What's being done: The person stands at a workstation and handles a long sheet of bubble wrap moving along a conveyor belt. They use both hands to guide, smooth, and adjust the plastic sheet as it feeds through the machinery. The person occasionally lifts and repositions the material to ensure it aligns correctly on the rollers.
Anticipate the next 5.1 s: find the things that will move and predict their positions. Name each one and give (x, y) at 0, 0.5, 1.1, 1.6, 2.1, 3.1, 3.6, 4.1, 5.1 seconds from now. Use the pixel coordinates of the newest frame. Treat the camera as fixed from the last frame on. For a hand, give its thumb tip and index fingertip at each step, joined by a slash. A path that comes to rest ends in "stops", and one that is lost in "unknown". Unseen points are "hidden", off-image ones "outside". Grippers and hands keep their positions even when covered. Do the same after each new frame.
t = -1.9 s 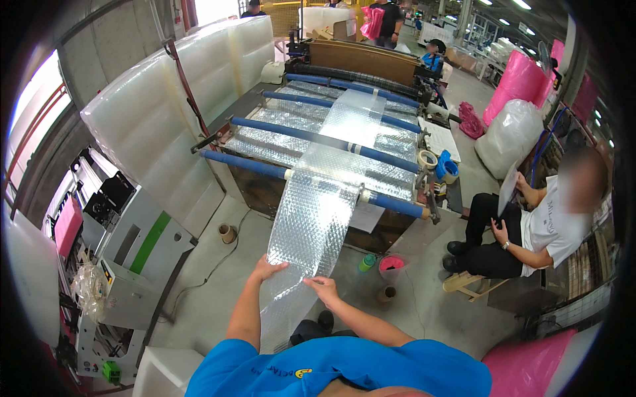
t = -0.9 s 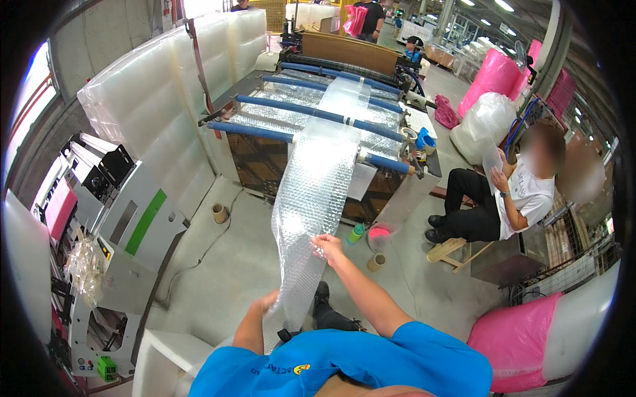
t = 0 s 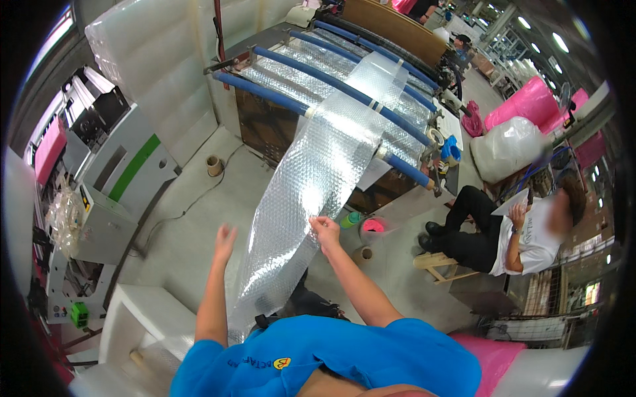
long clear bubble wrap sheet: (313, 177) (319, 165) (309, 177) (299, 198) (289, 212) (324, 161) (325, 154) (325, 160) (304, 186)
left hand: (238, 234)/(228, 229) (301, 163)/(287, 160) (258, 173)/(256, 185) (248, 239)/(235, 237) (242, 251)/(231, 241) (257, 220)/(247, 221) (277, 188)/(265, 192) (270, 215)/(258, 212) (245, 234)/(234, 230)
right hand: (312, 220)/(315, 221) (341, 171)/(341, 172) (319, 220)/(318, 217) (297, 260)/(297, 254) (291, 259)/(288, 259) (296, 233)/(298, 237) (320, 193)/(324, 195) (311, 214)/(314, 214) (286, 243)/(286, 243)

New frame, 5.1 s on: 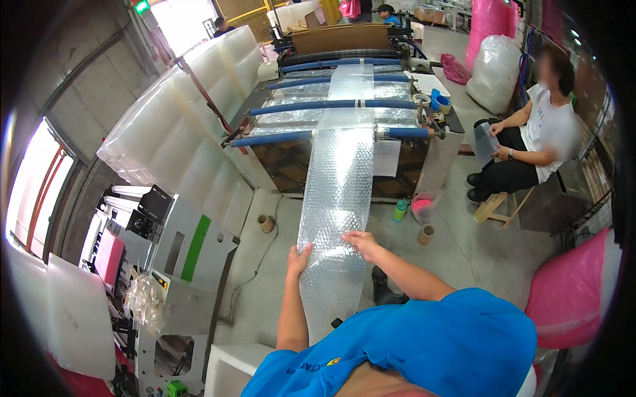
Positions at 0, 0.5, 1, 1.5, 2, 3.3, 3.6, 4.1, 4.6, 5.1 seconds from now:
long clear bubble wrap sheet: (338, 187) (343, 185) (346, 169) (342, 160) (344, 174) (342, 187) (344, 174) (345, 167) (346, 166) (343, 183)
left hand: (311, 246)/(300, 249) (307, 253)/(301, 257) (316, 221)/(311, 231) (319, 194)/(311, 205) (327, 241)/(319, 248) (308, 254)/(305, 260) (313, 259)/(312, 270) (317, 213)/(316, 226) (326, 221)/(317, 230) (320, 252)/(310, 257)
right hand: (345, 236)/(346, 237) (346, 247)/(353, 250) (353, 214)/(357, 217) (356, 181)/(358, 183) (352, 236)/(353, 236) (349, 260)/(355, 264) (351, 266)/(357, 267) (357, 215)/(360, 217) (356, 209)/(360, 210) (351, 247)/(355, 251)

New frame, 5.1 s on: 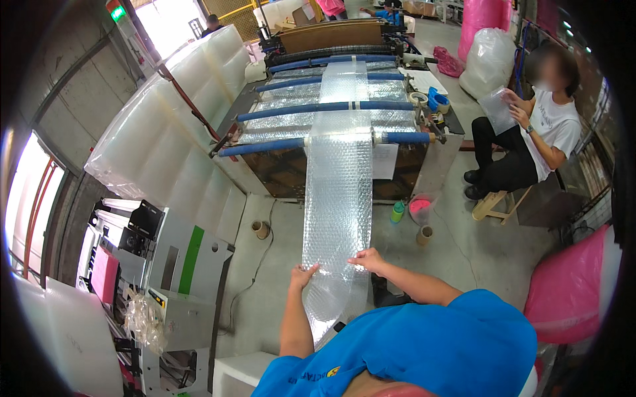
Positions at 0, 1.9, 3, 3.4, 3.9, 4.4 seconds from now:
long clear bubble wrap sheet: (338, 194) (343, 173) (337, 184) (335, 189) (334, 191) (341, 188)
left hand: (318, 266)/(308, 271) (313, 221)/(313, 228) (313, 240)/(304, 243) (313, 243)/(304, 242) (310, 266)/(302, 268) (316, 274)/(309, 277)
right hand: (349, 261)/(354, 264) (356, 219)/(360, 219) (352, 245)/(350, 243) (346, 244)/(348, 241) (345, 252)/(347, 252) (352, 259)/(357, 261)

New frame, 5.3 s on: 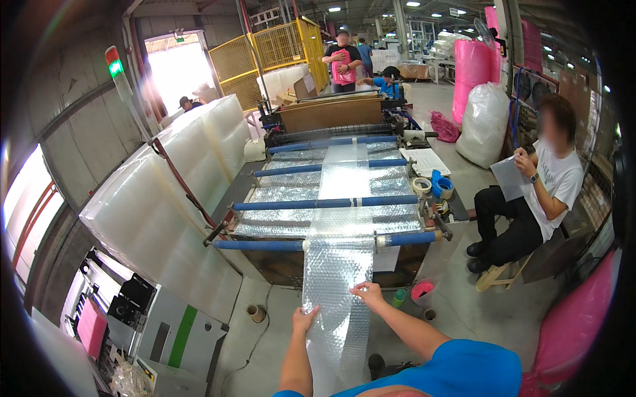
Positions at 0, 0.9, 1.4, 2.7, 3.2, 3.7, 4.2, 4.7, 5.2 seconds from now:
long clear bubble wrap sheet: (338, 268) (335, 313) (331, 320) (340, 271) (343, 275) (336, 302) (336, 319) (336, 311) (341, 284)
left hand: (318, 307)/(306, 309) (294, 367)/(290, 369) (279, 364)/(278, 367) (314, 308)/(309, 317) (327, 345)/(316, 345) (314, 369)/(300, 368) (303, 383)/(291, 384) (303, 385)/(295, 387) (310, 370)/(305, 375)
right hand: (352, 291)/(356, 291) (346, 374)/(349, 372) (339, 373)/(341, 371) (354, 308)/(357, 307) (355, 330)/(358, 329) (349, 364)/(353, 364) (349, 361)/(354, 361) (347, 362)/(353, 362) (352, 347)/(359, 348)

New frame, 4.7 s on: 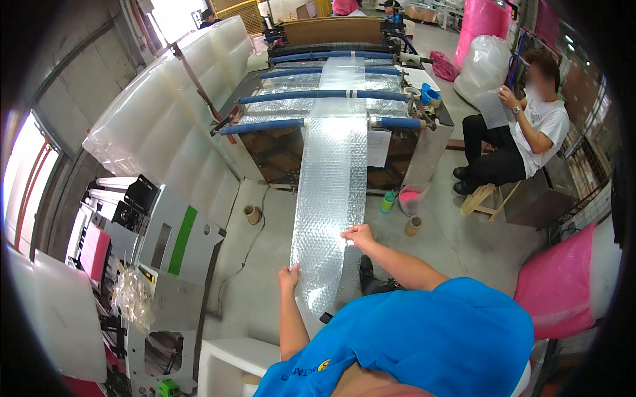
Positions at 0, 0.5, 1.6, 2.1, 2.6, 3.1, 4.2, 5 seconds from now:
long clear bubble wrap sheet: (331, 184) (336, 167) (334, 161) (332, 175) (327, 187) (333, 181) (336, 158) (332, 179)
left hand: (298, 266)/(290, 271) (304, 255)/(300, 262) (312, 240)/(298, 247) (290, 242)/(287, 246) (281, 240)/(281, 247) (301, 247)/(296, 253) (313, 183)/(306, 190) (307, 237)/(297, 240)
right hand: (341, 235)/(346, 236) (345, 226)/(351, 229) (346, 207)/(347, 214) (344, 219)/(343, 221) (334, 238)/(340, 242) (340, 248)/(347, 251) (351, 181)/(354, 183) (344, 240)/(347, 241)

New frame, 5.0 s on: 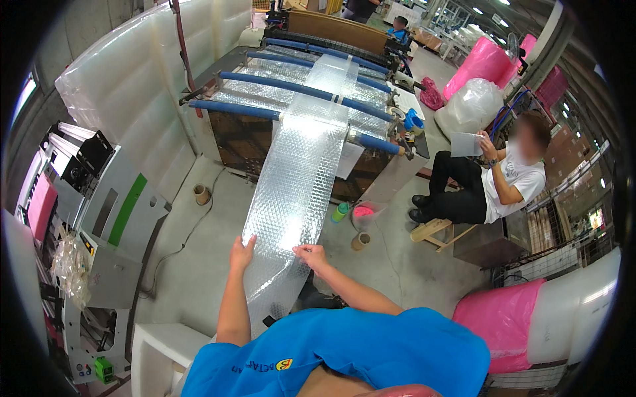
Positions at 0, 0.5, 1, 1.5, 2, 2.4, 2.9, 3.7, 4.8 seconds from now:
long clear bubble wrap sheet: (294, 184) (296, 185) (303, 177) (301, 159) (304, 147) (304, 157) (300, 170) (297, 167) (299, 159)
left hand: (255, 239)/(244, 238) (247, 232)/(240, 236) (255, 238)/(248, 242) (256, 222)/(250, 228) (269, 175)/(263, 181) (272, 204)/(262, 205) (270, 221)/(259, 227) (258, 240)/(242, 240) (271, 187)/(255, 189)
right hand: (294, 250)/(295, 251) (295, 246)/(298, 250) (297, 251)/(302, 256) (292, 237)/(295, 240) (309, 181)/(311, 184) (318, 199)/(323, 201) (248, 276)/(245, 279) (337, 146)/(347, 114) (313, 186)/(310, 190)

